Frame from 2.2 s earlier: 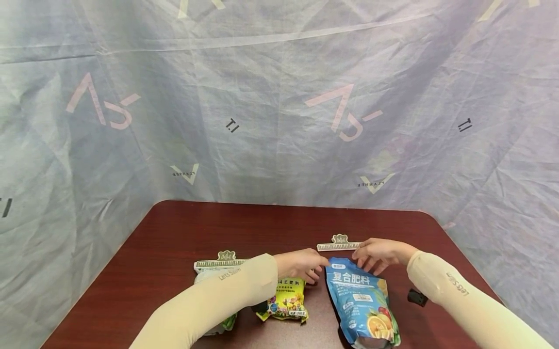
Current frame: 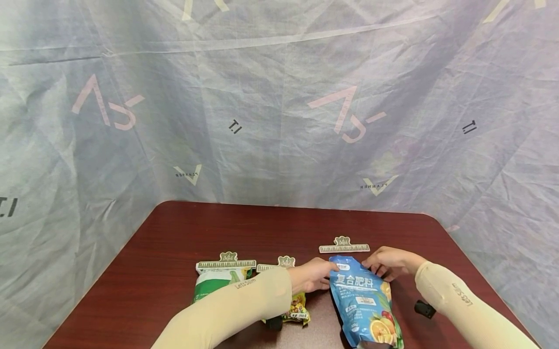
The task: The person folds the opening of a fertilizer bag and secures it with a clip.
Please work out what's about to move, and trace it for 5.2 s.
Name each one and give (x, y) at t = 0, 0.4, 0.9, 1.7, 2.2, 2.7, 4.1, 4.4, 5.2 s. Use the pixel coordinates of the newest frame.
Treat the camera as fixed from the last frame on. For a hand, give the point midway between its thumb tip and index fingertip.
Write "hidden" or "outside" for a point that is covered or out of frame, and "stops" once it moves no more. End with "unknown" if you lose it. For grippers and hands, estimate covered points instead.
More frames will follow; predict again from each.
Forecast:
blue fertilizer bag: (365, 303) (365, 302) (365, 302) (365, 302) (365, 300) (364, 297) (360, 284) (359, 281) (356, 273)
left hand: (340, 271) (339, 271) (337, 271) (336, 269) (336, 267) (334, 261) (333, 244) (333, 241) (333, 235)
right hand: (366, 269) (366, 271) (366, 271) (368, 269) (370, 266) (369, 260) (371, 246) (371, 244) (372, 239)

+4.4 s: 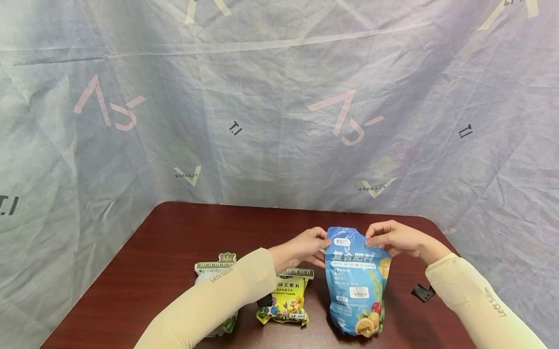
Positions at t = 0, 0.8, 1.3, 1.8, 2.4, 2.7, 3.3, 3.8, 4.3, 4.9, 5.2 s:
blue fertilizer bag: (357, 282) (354, 274) (353, 268) (352, 265) (352, 266) (352, 265) (353, 265) (354, 266) (354, 267) stops
left hand: (332, 242) (331, 236) (331, 234) (330, 233) (329, 233) (328, 228) (337, 233) (344, 244) (346, 249) stops

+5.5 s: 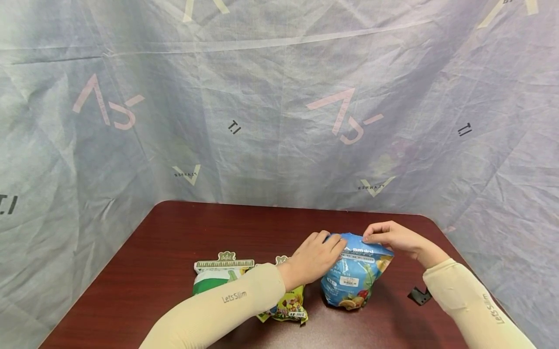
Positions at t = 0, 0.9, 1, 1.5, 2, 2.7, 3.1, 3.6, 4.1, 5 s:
left hand: (344, 249) (342, 251) (343, 252) (342, 252) (343, 252) (341, 252) (342, 252) (341, 253) (340, 254) (332, 253)
right hand: (366, 242) (365, 249) (365, 249) (365, 250) (370, 244) (368, 237) (359, 246) (354, 256) (359, 256) (368, 259)

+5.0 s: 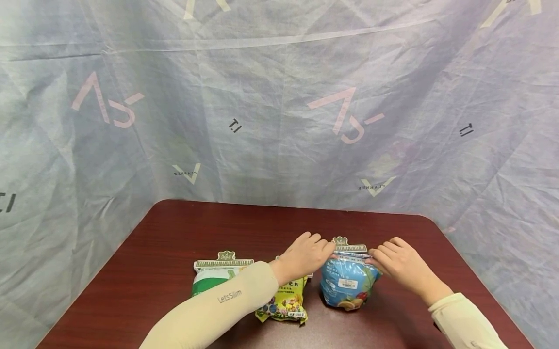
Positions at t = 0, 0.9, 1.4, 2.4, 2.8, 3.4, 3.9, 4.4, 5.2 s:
blue fertilizer bag: (348, 280) (346, 282) (342, 283) (336, 285) stops
left hand: (332, 253) (328, 258) (323, 259) (316, 263) stops
right hand: (369, 259) (370, 265) (367, 266) (361, 269) (359, 269) (363, 264) (370, 247) (367, 241) (353, 239)

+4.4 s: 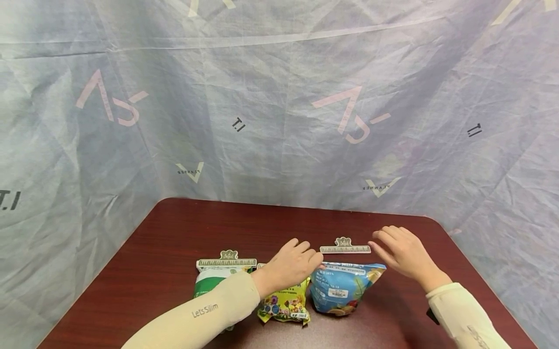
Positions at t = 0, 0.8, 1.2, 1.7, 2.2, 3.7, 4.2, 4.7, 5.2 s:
right hand: (372, 242) (357, 241) (352, 243) (343, 245) (338, 246) (337, 247) (337, 247) (340, 248) (340, 252)

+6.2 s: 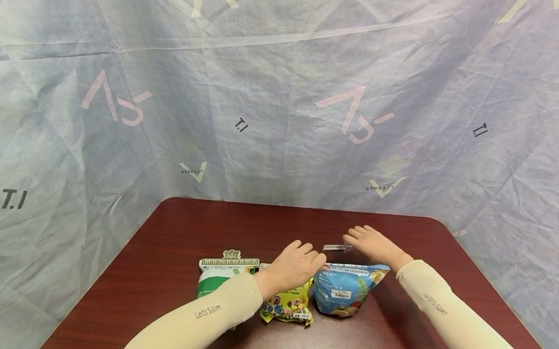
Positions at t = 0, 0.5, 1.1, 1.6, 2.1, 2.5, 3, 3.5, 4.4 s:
piano-key patterned clip: (348, 247) (352, 241) (353, 238) (353, 241) (354, 243) (354, 250) (354, 257) (351, 262) (345, 268)
right hand: (348, 248) (354, 243) (357, 241) (357, 243) (360, 248) (362, 256) (365, 265) (366, 270) (355, 274)

